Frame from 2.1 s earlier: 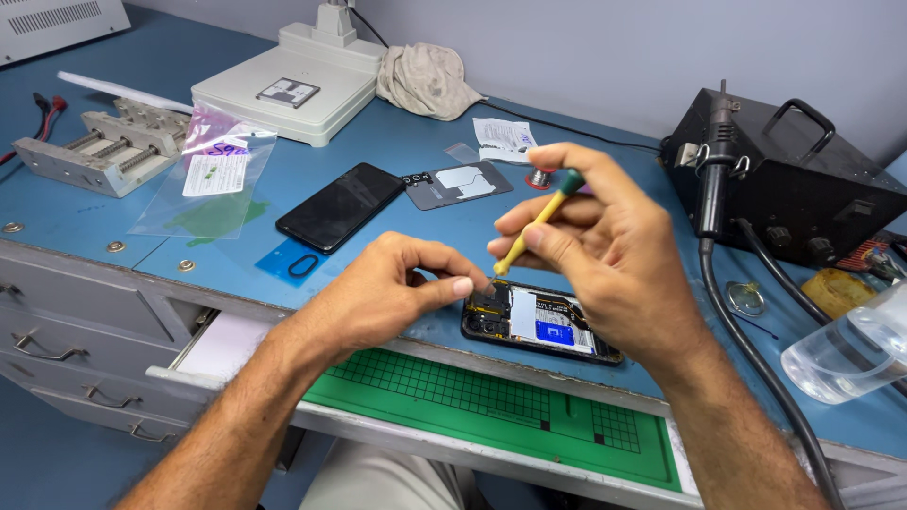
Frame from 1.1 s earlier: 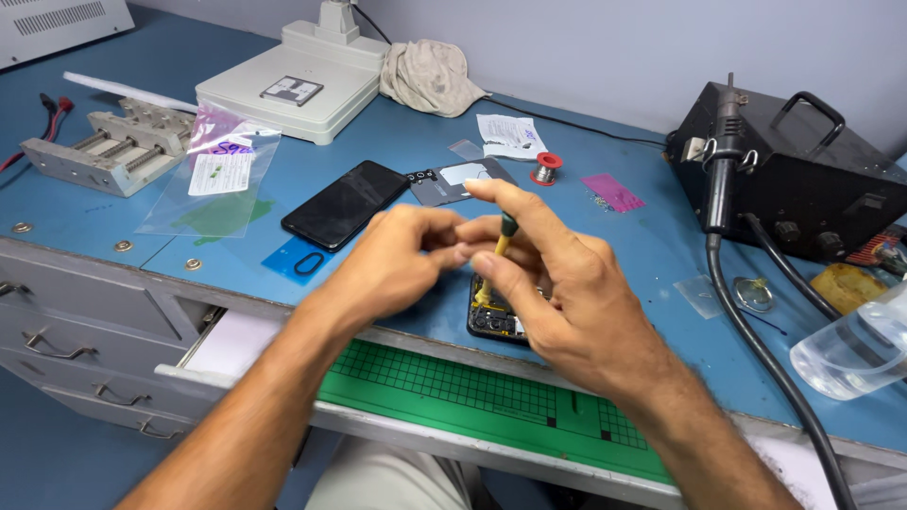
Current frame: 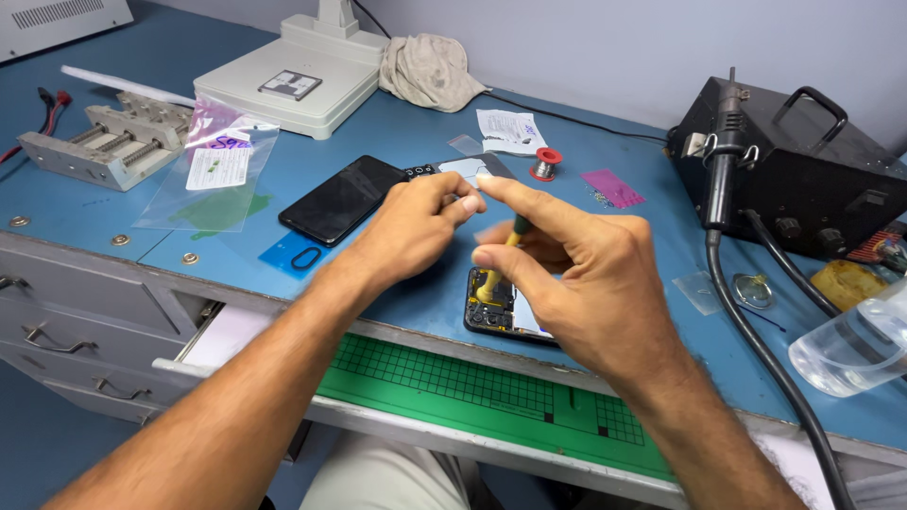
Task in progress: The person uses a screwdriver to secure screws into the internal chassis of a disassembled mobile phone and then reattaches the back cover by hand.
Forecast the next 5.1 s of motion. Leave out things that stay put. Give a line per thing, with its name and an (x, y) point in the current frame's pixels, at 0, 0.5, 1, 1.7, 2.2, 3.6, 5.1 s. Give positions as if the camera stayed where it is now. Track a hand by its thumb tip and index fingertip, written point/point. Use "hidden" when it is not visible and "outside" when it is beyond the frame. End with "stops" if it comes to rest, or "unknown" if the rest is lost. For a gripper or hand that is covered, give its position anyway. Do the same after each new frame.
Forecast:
yellow screwdriver with green cap: (503, 259) (506, 262) (558, 213) (533, 218) (507, 234) (493, 244) (655, 182)
left hand: (478, 202)/(476, 199) (462, 245)/(465, 232) (491, 274)/(507, 270) (484, 286)/(495, 274) (456, 294)/(482, 282) (482, 348)/(478, 229) (556, 229)/(576, 235)
right hand: (486, 259)/(482, 187) (486, 263)/(485, 185) (565, 197)/(582, 130) (535, 215)/(535, 156) (510, 233)/(498, 171) (485, 228)/(481, 165) (677, 154)/(682, 118)

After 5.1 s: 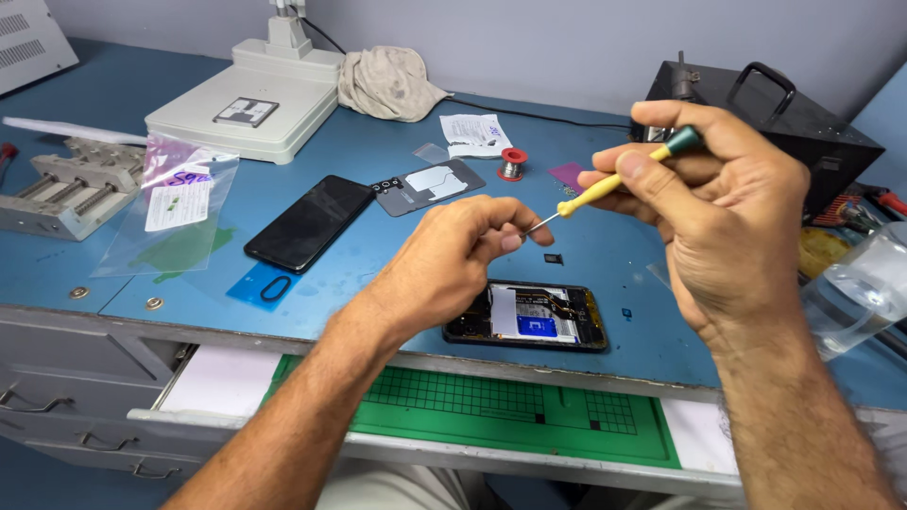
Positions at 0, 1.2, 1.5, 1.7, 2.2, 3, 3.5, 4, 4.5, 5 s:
yellow screwdriver with green cap: (612, 181) (524, 250) (514, 264) (513, 268) (512, 273) (560, 229) (563, 230) (550, 239) (531, 234) (515, 259)
left hand: (523, 235)/(544, 239) (481, 309)/(505, 307) (450, 321)/(497, 317) (445, 321)/(495, 317) (468, 262)/(489, 257) (498, 318)/(490, 310) (498, 310)/(491, 305) (493, 326)/(491, 310) (479, 318)/(485, 311) (467, 312)/(490, 314)
right hand: (629, 152)/(631, 116) (525, 239)/(504, 187) (518, 256)/(492, 205) (516, 258)/(490, 204) (499, 264)/(495, 209) (563, 202)/(561, 156) (568, 203)/(565, 155) (551, 219)/(534, 148) (528, 212)/(520, 161) (512, 241)/(504, 193)

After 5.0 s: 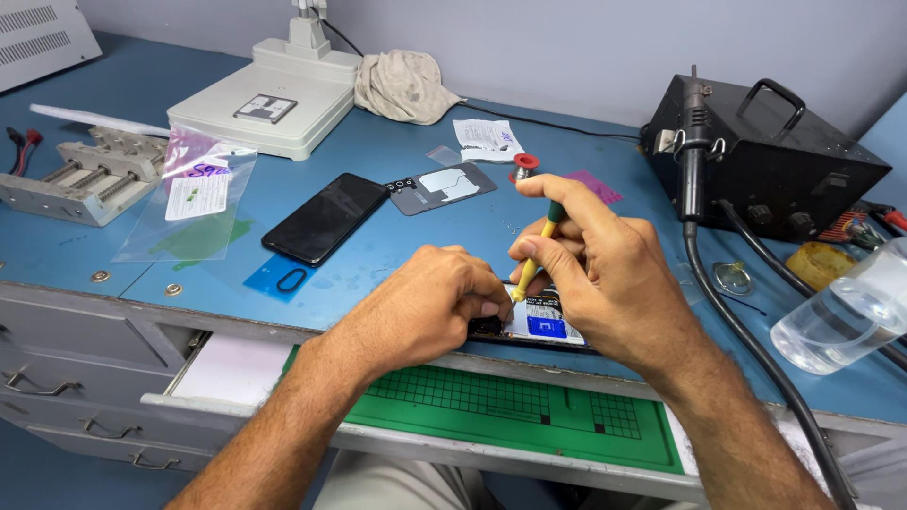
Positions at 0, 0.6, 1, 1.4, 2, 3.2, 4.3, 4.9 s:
yellow screwdriver with green cap: (534, 259) (527, 270) (526, 277) (526, 269) (530, 277) (633, 189) (639, 235) (642, 242)
left hand: (483, 311)/(505, 313) (493, 281)/(495, 274) (525, 252)/(516, 231) (505, 235)/(504, 222) (426, 202)/(429, 197) (547, 247)/(563, 237) (561, 283)/(602, 258) (512, 219)/(512, 206)
right hand: (532, 242)/(525, 195) (494, 276)/(505, 209) (515, 267)/(500, 198) (514, 258)/(505, 191) (518, 260)/(503, 191) (652, 161)/(663, 108) (637, 230)/(625, 182) (638, 222)/(635, 168)

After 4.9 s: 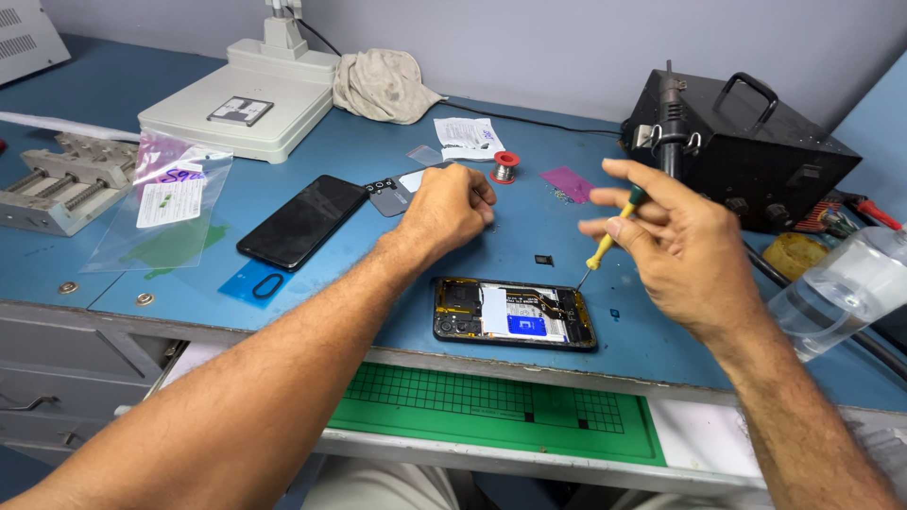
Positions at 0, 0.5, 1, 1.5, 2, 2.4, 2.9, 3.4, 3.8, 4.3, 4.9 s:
yellow screwdriver with green cap: (611, 237) (604, 237) (604, 232) (621, 208) (637, 172) (627, 181) (640, 198) (606, 235) (599, 240) (600, 238) (586, 236)
left hand: (487, 217)/(487, 204) (488, 229)/(481, 223) (464, 196)/(472, 194) (516, 200)/(536, 210) (542, 210)/(564, 227) (555, 221)/(569, 244) (580, 249)/(588, 244) (538, 282)/(575, 239) (529, 262)/(557, 231) (491, 214)/(500, 207) (514, 186)/(517, 175)
right hand: (607, 217)/(602, 163) (602, 236)/(609, 184) (604, 209)/(610, 168) (633, 182)/(634, 132) (658, 146)/(666, 95) (646, 160)/(646, 103) (643, 177)/(647, 141) (609, 227)/(604, 191) (587, 237)/(597, 195) (594, 223)/(598, 180) (575, 222)/(562, 162)

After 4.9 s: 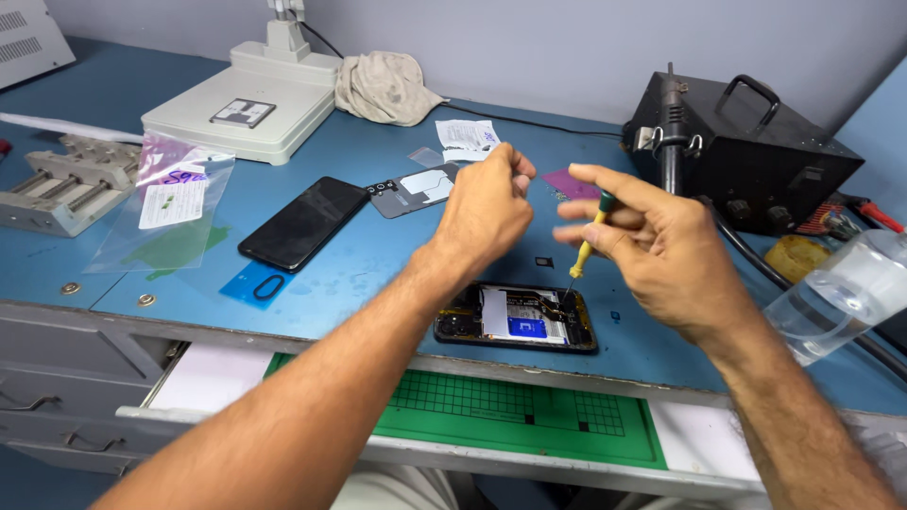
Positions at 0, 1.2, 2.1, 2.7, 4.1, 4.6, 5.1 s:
yellow screwdriver with green cap: (590, 239) (649, 215) (622, 250) (617, 257) (616, 254) (651, 219) (663, 223)
left hand: (517, 189)/(520, 178) (593, 279)/(605, 277) (563, 288)/(587, 265) (493, 228)/(499, 217) (500, 188)/(503, 191) (584, 278)/(600, 277) (584, 284)/(599, 285)
right hand: (578, 225)/(566, 165) (652, 206)/(651, 155) (607, 254)/(622, 210) (610, 241)/(617, 201) (608, 246)/(609, 192) (670, 196)/(675, 144) (677, 201)/(678, 155)

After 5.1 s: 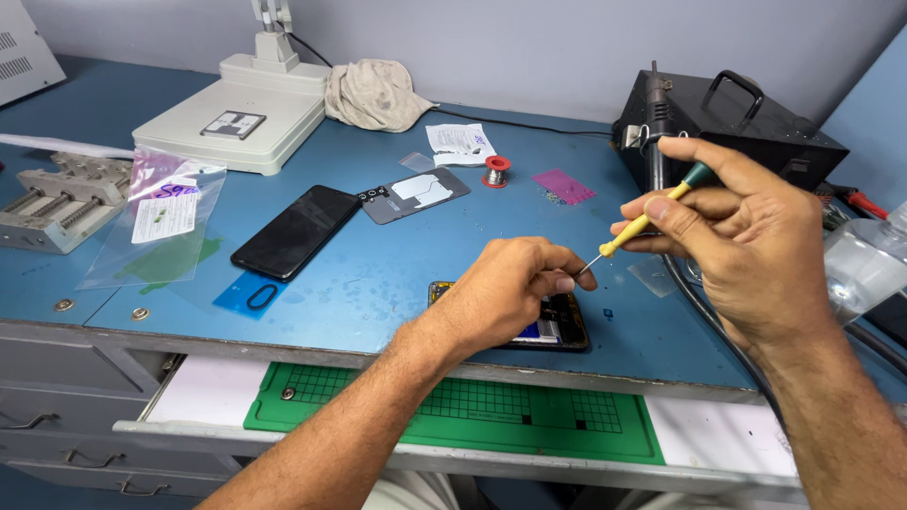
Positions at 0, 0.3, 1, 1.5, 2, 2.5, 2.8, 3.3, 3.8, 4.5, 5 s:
yellow screwdriver with green cap: (645, 218) (641, 215) (655, 229) (624, 254) (615, 255) (615, 258) (610, 261) (614, 261) (605, 254) (659, 219) (655, 215)
left hand: (570, 282)/(585, 282) (577, 282)/(597, 283) (579, 286)/(592, 273) (540, 313)/(575, 270) (499, 262)/(533, 227) (498, 233)/(502, 214) (491, 223)/(503, 216) (502, 185)/(507, 187) (523, 230)/(544, 209) (569, 276)/(586, 274) (581, 282)/(591, 266)
right hand: (657, 196)/(657, 149) (651, 206)/(644, 145) (668, 216)/(665, 183) (631, 246)/(615, 219) (604, 250)/(611, 203) (618, 240)/(613, 190) (609, 253)/(596, 194) (612, 252)/(602, 192) (603, 257)/(598, 186) (674, 204)/(691, 151) (671, 207)/(682, 147)

